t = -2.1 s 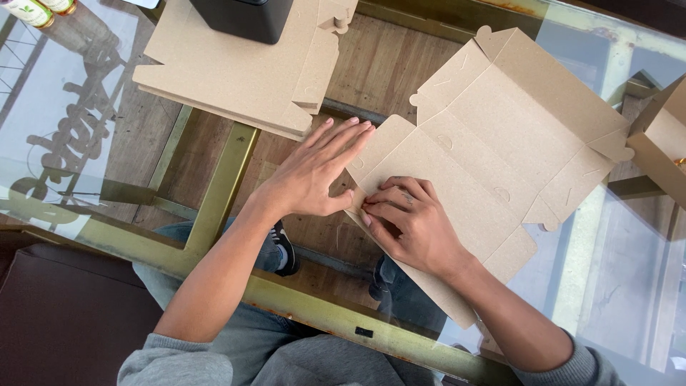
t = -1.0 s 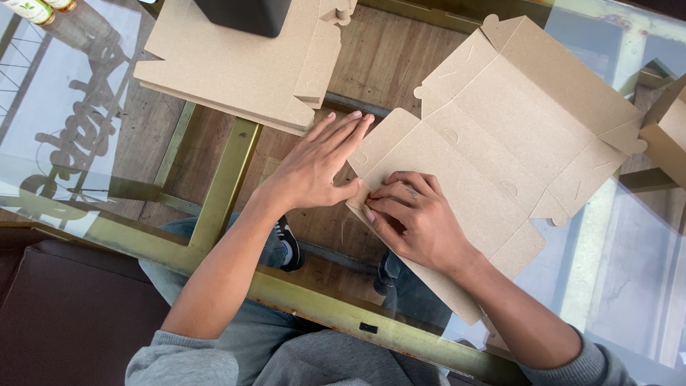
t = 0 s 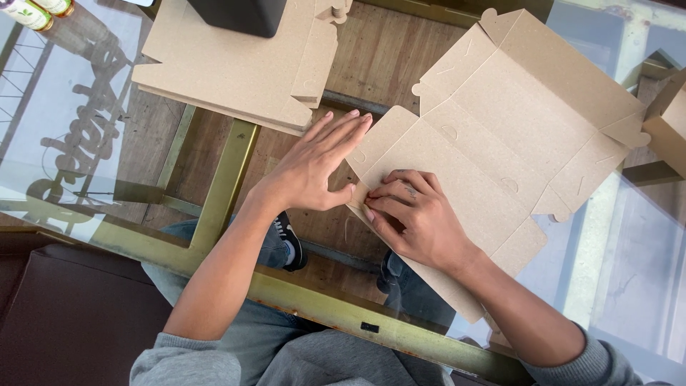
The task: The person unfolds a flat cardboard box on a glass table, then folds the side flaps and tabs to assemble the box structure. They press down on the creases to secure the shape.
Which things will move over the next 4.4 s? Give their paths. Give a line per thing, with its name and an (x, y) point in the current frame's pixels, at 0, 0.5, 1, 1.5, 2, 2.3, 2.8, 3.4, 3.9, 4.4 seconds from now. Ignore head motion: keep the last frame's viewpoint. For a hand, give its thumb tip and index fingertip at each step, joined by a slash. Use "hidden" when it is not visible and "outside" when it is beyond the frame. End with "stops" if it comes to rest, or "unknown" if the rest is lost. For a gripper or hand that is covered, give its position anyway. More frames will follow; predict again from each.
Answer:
left hand: (353, 193)/(372, 121) (356, 196)/(375, 123) (353, 196)/(376, 122) (355, 192)/(377, 121) (352, 188)/(378, 125) (351, 187)/(379, 129) (353, 187)/(380, 136) stops

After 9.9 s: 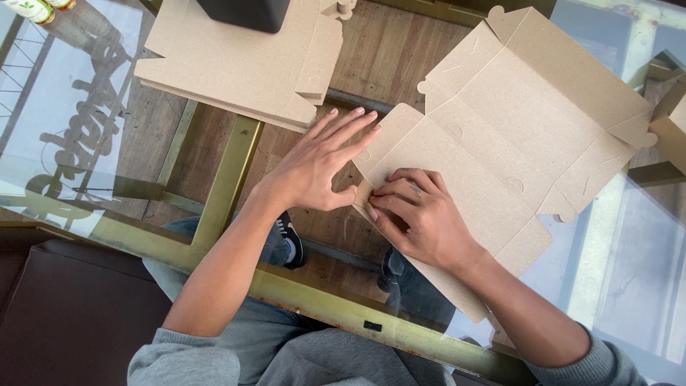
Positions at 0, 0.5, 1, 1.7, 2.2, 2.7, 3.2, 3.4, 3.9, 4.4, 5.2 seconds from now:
left hand: (351, 193)/(384, 128) (355, 194)/(386, 131) (356, 195)/(386, 129) (356, 191)/(384, 125) (354, 185)/(383, 127) (359, 176)/(384, 128) (353, 187)/(385, 127) (354, 188)/(384, 128) (357, 181)/(385, 128) (349, 194)/(385, 131) (350, 190)/(385, 130)

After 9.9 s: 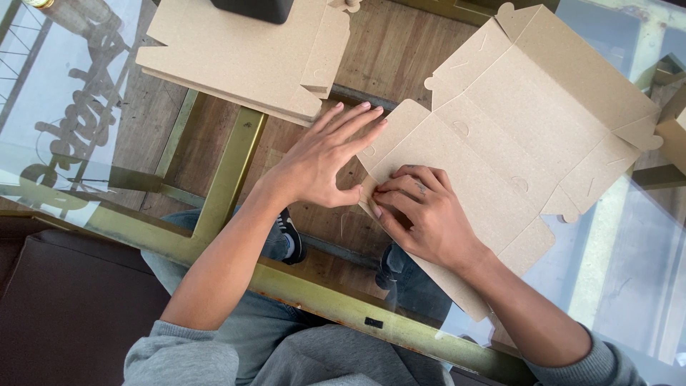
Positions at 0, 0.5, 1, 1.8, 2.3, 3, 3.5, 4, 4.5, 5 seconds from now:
left hand: (357, 192)/(390, 122) (359, 195)/(391, 127) (359, 191)/(390, 132) (368, 174)/(390, 128) (357, 156)/(351, 161) (361, 155)/(356, 161) (362, 173)/(368, 166) (364, 181)/(378, 170) (365, 184)/(370, 181) (363, 186)/(363, 183)

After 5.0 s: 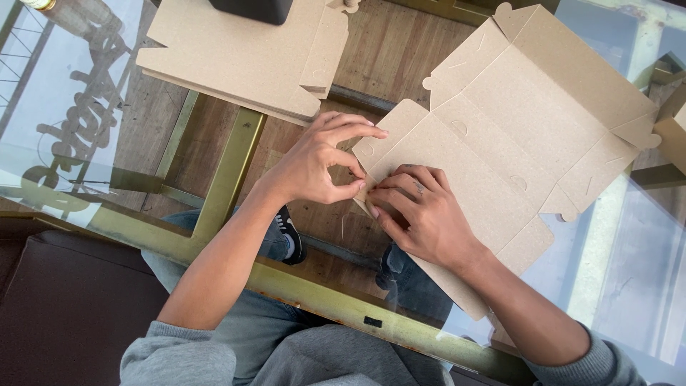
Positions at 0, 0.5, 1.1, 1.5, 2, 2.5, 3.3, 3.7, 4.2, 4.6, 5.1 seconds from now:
left hand: (362, 185)/(362, 182) (358, 202)/(374, 175) (365, 191)/(370, 175) (361, 187)/(362, 188) (362, 183)/(366, 180) (361, 184)/(365, 178) (370, 174)/(369, 165) (365, 177)/(381, 133) (369, 165)/(380, 125) (357, 185)/(382, 127) (356, 186)/(382, 127)
right hand: (376, 208)/(373, 198) (374, 204)/(373, 191) (378, 196)/(378, 184) stops

